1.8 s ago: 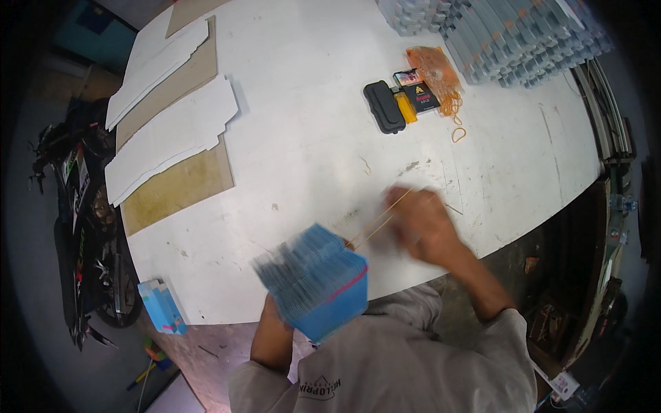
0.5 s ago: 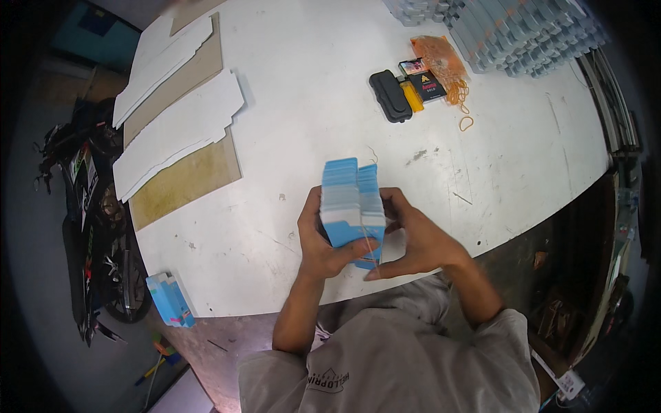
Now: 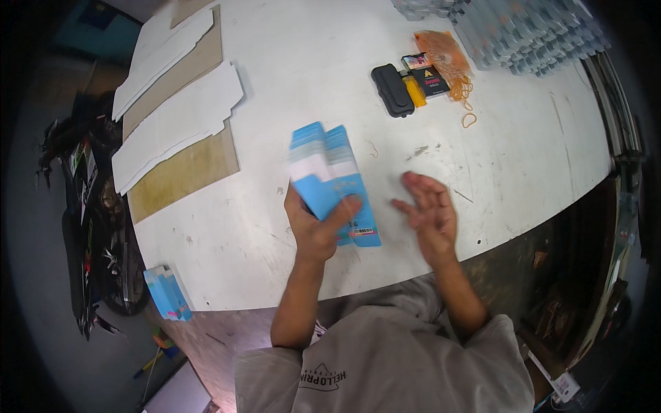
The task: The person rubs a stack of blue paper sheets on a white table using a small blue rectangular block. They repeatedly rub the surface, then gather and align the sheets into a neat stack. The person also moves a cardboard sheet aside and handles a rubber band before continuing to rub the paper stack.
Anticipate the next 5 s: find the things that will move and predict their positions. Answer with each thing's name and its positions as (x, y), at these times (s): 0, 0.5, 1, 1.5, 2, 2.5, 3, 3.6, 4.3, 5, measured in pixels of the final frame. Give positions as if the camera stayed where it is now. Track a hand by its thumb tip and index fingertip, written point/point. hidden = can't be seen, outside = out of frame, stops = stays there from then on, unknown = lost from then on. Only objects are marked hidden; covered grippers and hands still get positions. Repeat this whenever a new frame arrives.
stack of blue folded paper cartons: (330, 186) (381, 204) (381, 204) (381, 204) (381, 204) (384, 202) (379, 195) stops
left hand: (355, 200)/(337, 168) (380, 246)/(360, 166) (292, 248)/(276, 158) (278, 267)/(274, 171) (316, 246)/(288, 163) (322, 243)/(298, 166) (284, 228)/(295, 154) (397, 213)/(366, 164) (392, 214)/(362, 163) (391, 215)/(361, 163)
right hand: (409, 220)/(419, 178) (416, 227)/(433, 146) (459, 196)/(433, 134) (446, 217)/(449, 155) (426, 206)/(423, 155) (440, 205)/(418, 150) (453, 182)/(435, 148) (389, 226)/(386, 223) (398, 219)/(391, 220) (407, 213)/(403, 212)

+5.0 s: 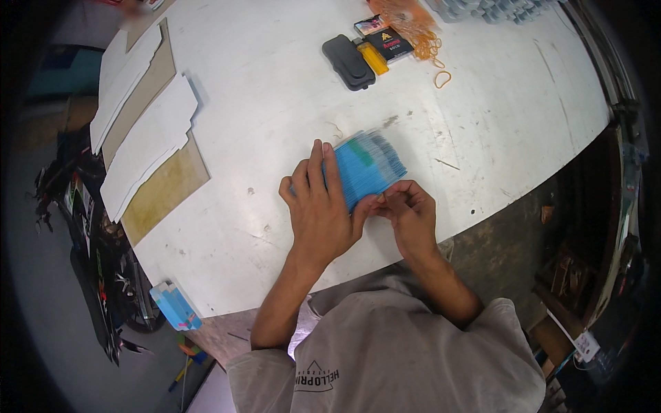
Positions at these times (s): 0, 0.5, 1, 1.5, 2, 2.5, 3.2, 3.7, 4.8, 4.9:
stack of blue folded paper cartons: (351, 173) (343, 180) (334, 182) (316, 210) (311, 195) (326, 194) (329, 195) (334, 195) (376, 222) (375, 232)
orange rubber band: hidden hidden hidden (297, 177) (309, 168) (330, 168) (335, 169) (339, 167) (370, 227) (368, 237)
left hand: (369, 196)/(324, 148) (253, 224)/(241, 173) (284, 220)/(269, 157) (321, 199)/(260, 169) (345, 197)/(270, 168) (353, 203)/(293, 169) (351, 200)/(304, 166) (349, 203)/(295, 166) (372, 236)/(333, 199) (364, 230)/(332, 202)
right hand: (388, 190)/(383, 189) (440, 147)/(423, 129) (379, 155)/(370, 114) (360, 194)/(361, 185) (351, 206)/(350, 201) (365, 184)/(359, 194) (373, 200)/(369, 204) (368, 229)/(364, 229) (406, 240)/(367, 190) (395, 244)/(366, 189)

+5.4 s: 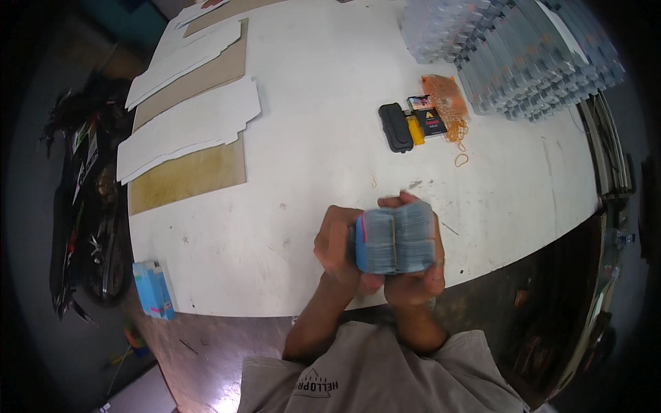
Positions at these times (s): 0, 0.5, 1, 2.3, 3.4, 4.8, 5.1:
stack of blue folded paper cartons: (393, 241) (395, 251) (368, 233) (286, 248) (272, 244) (172, 291) (172, 291)
orange rubber band: (395, 242) (397, 255) (376, 228) hidden hidden hidden hidden
yellow-stained cardboard sheet: (187, 169) (187, 169) (187, 169) (187, 169) (187, 169) (184, 169) (194, 185)
fanned stack of white carton blanks: (188, 128) (188, 128) (188, 128) (188, 128) (188, 128) (186, 129) (197, 141)
left hand: (394, 256)/(365, 218) (336, 304)/(368, 214) (371, 270)/(344, 212) (249, 309)/(225, 255) (254, 281)/(240, 272) (210, 282)/(171, 278) (231, 226)/(209, 215)
right hand: (453, 264)/(401, 205) (451, 275)/(407, 214) (426, 218)/(367, 199) (302, 259)/(302, 184) (282, 276)/(270, 225) (243, 215)/(243, 173) (257, 250)/(252, 207)

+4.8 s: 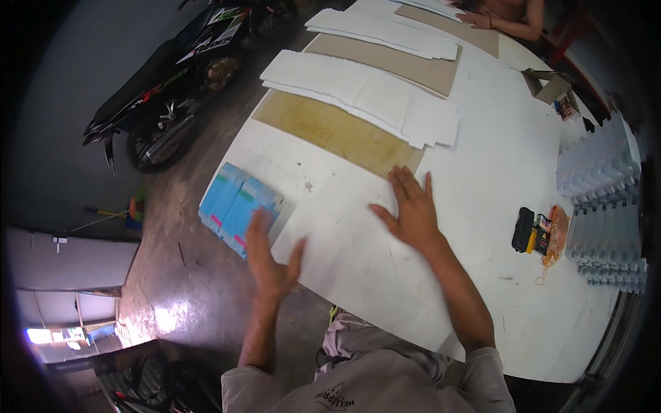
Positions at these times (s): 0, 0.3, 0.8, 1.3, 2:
yellow-stained cardboard sheet: (341, 127) (343, 147) (341, 200) (339, 206) (457, 240)
fanned stack of white carton blanks: (362, 95) (368, 113) (373, 160) (383, 178) (484, 274)
left hand: (301, 241)/(266, 211) (357, 209)/(344, 185) (339, 238)/(308, 215) (327, 212)/(311, 206) (442, 248)/(443, 224)
right hand: (373, 207)/(395, 174) (365, 245)/(384, 207) (386, 268)/(404, 233) (442, 171)/(444, 176) (495, 332)/(489, 327)

